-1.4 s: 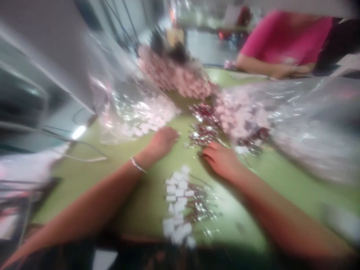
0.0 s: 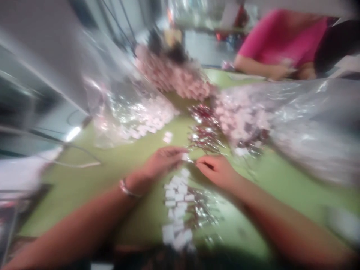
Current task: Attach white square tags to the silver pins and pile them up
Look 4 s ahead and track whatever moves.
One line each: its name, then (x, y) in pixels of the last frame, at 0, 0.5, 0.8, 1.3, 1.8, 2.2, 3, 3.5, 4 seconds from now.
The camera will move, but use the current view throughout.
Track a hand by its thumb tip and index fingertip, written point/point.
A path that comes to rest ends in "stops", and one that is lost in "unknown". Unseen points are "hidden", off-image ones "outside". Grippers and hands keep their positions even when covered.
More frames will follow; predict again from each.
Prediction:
white square tag: (186, 157) (189, 164) hidden hidden hidden hidden hidden hidden hidden
silver pin: (193, 161) (195, 162) (202, 176) hidden hidden hidden hidden hidden hidden
white square tag: hidden (169, 152) (169, 152) (171, 153) (171, 153) (175, 152) (182, 155) stops
silver pin: hidden hidden hidden hidden hidden hidden (204, 147) (190, 159) (190, 160)
left hand: (184, 156)/(188, 152) (189, 165)/(193, 163) (195, 174)/(200, 177) (169, 147)/(169, 150) (172, 155)/(175, 149) (177, 151)/(176, 149) (181, 156)/(182, 156) (183, 160)/(185, 157) (184, 161)/(185, 154)
right hand: (199, 164)/(197, 171) (197, 168)/(199, 176) (209, 150)/(210, 156) (208, 149)/(208, 150) (209, 147)/(209, 149) (209, 147)/(208, 147) (207, 150)/(207, 151) (198, 161)/(195, 163) (198, 160)/(196, 163)

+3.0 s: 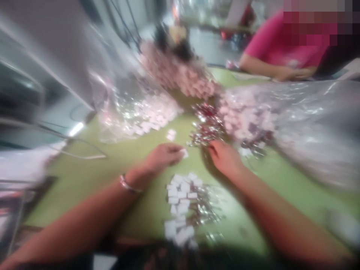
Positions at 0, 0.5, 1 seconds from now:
silver pin: (207, 146) (193, 157) (193, 158)
right hand: (210, 149)/(209, 150) (201, 159)/(197, 162) (201, 159)/(199, 162)

